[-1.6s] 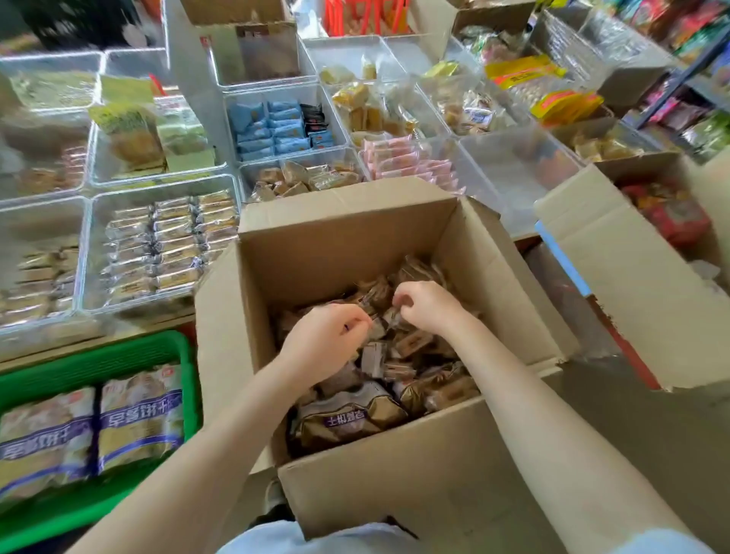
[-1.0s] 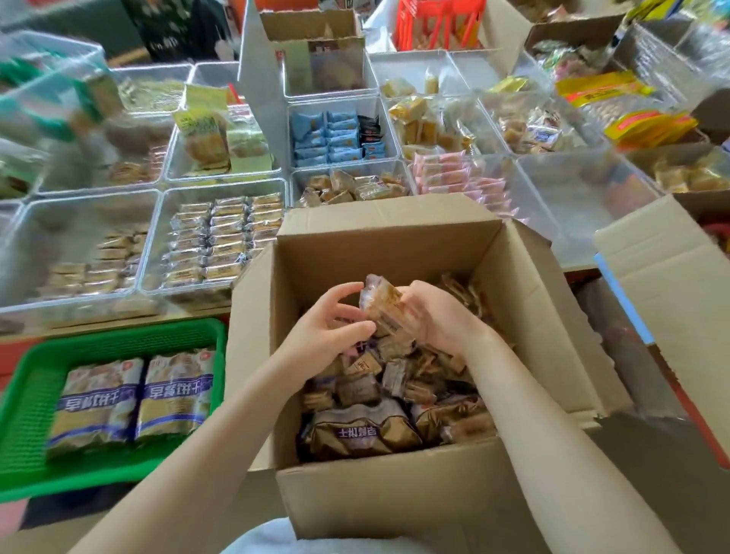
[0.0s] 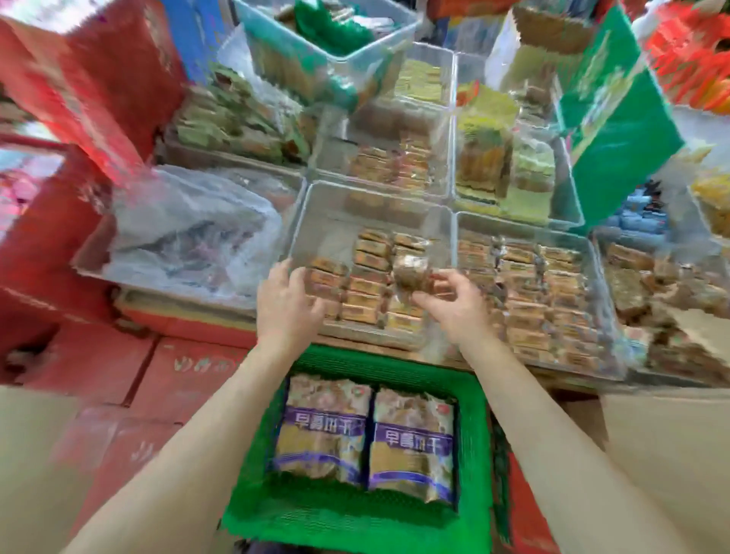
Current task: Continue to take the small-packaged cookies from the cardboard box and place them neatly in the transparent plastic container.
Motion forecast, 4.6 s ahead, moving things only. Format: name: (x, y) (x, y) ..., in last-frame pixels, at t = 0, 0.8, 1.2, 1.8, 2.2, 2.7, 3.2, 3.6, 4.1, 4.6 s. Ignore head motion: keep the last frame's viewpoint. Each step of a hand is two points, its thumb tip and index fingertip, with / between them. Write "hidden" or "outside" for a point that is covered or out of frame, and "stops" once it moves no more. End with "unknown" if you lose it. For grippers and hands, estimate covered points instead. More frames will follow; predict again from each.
small wrapped cookie pack: (411, 273) (323, 254) (332, 253) stops
small wrapped cookie pack: hidden hidden hidden hidden hidden outside outside (433, 307) (330, 199) (311, 225)
left hand: (319, 300)/(303, 277) (309, 295)/(296, 254) (304, 290)/(299, 250) (704, 435)/(692, 407) outside outside outside (382, 291)/(372, 290) (305, 278)/(298, 242) (305, 279)/(297, 240)
right hand: (412, 292)/(423, 275) (329, 255)/(333, 247) (321, 281)/(317, 261) outside outside outside outside (427, 313)/(429, 295) (350, 223)/(357, 210) (341, 242)/(339, 232)

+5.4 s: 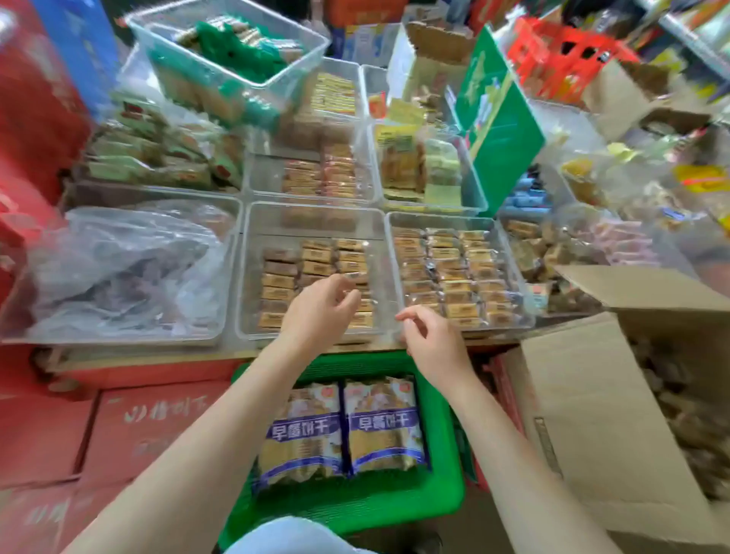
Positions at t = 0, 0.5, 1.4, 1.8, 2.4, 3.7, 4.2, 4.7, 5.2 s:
small wrapped cookie pack: hidden hidden hidden outside outside (316, 247) (294, 220) (275, 244) (279, 244)
left hand: (357, 291)/(353, 286) outside (711, 433)/(710, 438) outside/(705, 393) outside/(720, 388) (298, 282)/(280, 233) (304, 284)/(282, 248) (289, 284)/(277, 260) (304, 270)/(301, 273)
right hand: (409, 320)/(396, 320) outside (688, 437)/(672, 414) (729, 420)/outside outside (319, 254)/(323, 243) (302, 230)/(307, 219) (291, 245)/(282, 238) (322, 265)/(314, 267)

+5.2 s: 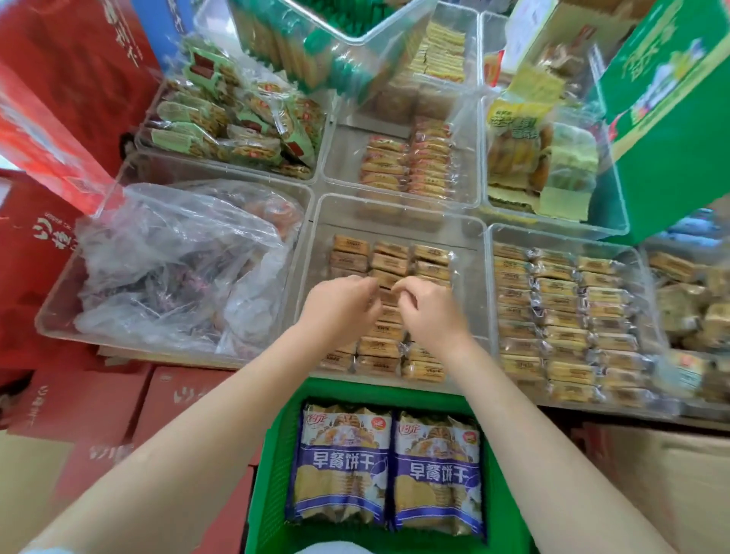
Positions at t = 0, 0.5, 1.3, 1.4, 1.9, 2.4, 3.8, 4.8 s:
small wrapped cookie pack: hidden hidden hidden hidden outside outside (427, 348) hidden
left hand: (379, 296)/(373, 295) (689, 514)/(682, 499) outside outside outside outside (389, 443)/(381, 372) outside
right hand: (402, 293)/(390, 291) outside outside outside outside outside (444, 367)/(449, 367) outside

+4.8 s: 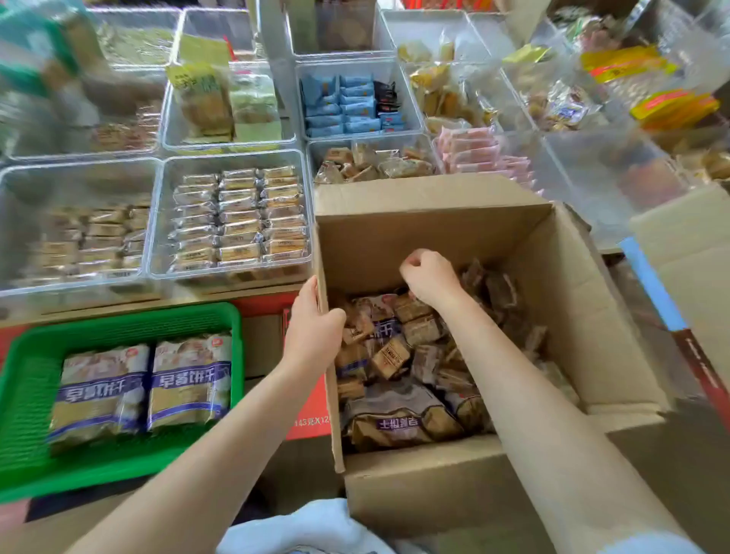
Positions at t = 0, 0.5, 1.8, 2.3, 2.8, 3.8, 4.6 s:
small wrapped cookie pack: hidden hidden (100, 230) (134, 261) (125, 261) hidden hidden
small wrapped cookie pack: (390, 356) (390, 356) (390, 356) (390, 356) (390, 356) (390, 356) (371, 257)
left hand: (340, 313)/(325, 272) (332, 310)/(334, 271) (39, 277)/(42, 263) (39, 286)/(51, 280) (50, 289)/(48, 277) (340, 310)/(306, 263) (346, 298)/(320, 263)
right hand: (404, 264)/(401, 268) (355, 325)/(357, 322) (86, 241)/(86, 225) (120, 254)/(124, 247) (108, 249)/(120, 246) (394, 334)/(387, 322) (377, 252)/(372, 254)

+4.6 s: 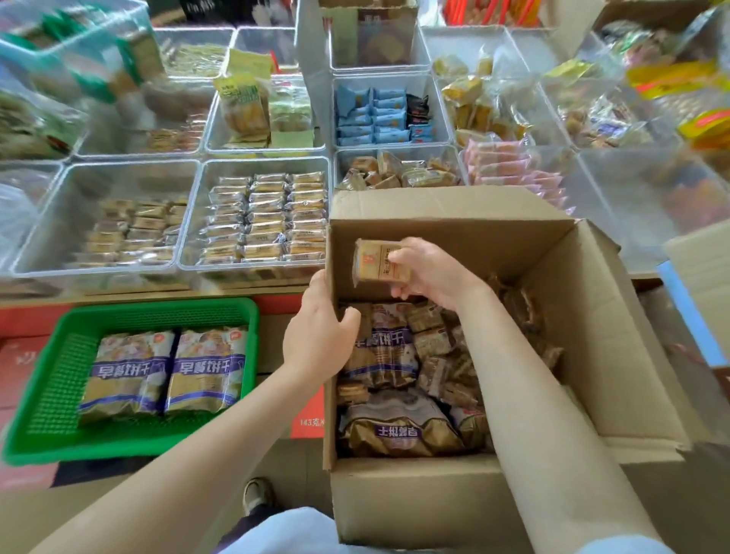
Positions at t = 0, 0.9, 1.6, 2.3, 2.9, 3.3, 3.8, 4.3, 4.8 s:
small wrapped cookie pack: (380, 262) (123, 219) (165, 248) (168, 232) stops
small wrapped cookie pack: hidden hidden hidden hidden hidden hidden (433, 292) (234, 239) (117, 209)
left hand: (351, 299)/(330, 264) (79, 260)/(93, 252) (77, 257)/(94, 276) (263, 282)/(276, 276) (406, 316)/(411, 299) (405, 314)/(413, 300) (404, 303)/(411, 274) (227, 243)/(230, 223) (77, 241)/(89, 230)
right hand: (386, 256)/(383, 259) (123, 223)/(124, 210) (158, 236)/(167, 241) (312, 226)/(301, 247) (486, 334)/(470, 314) (473, 320)/(493, 295) (443, 282)/(435, 274) (251, 215)/(247, 216) (130, 221)/(136, 213)

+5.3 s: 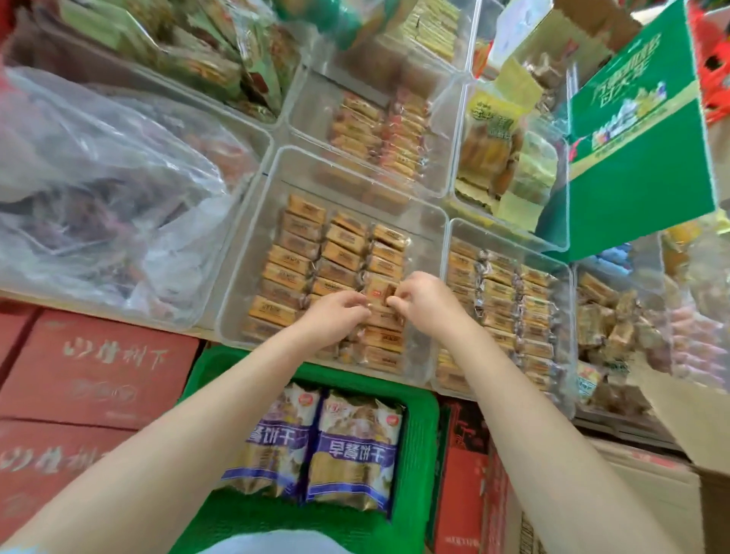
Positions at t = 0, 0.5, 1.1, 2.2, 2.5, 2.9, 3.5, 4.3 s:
small wrapped cookie pack: hidden hidden hidden hidden outside outside (453, 368) (398, 290)
left hand: (368, 308)/(372, 297) (366, 304)/(372, 301) (386, 343)/(391, 337) outside outside outside (442, 385)/(442, 353) (394, 280)/(389, 274)
right hand: (386, 298)/(393, 300) (384, 298)/(384, 283) (433, 336)/(421, 325) outside/(658, 515) outside/(704, 544) outside (470, 390)/(476, 362) (424, 319)/(427, 286)

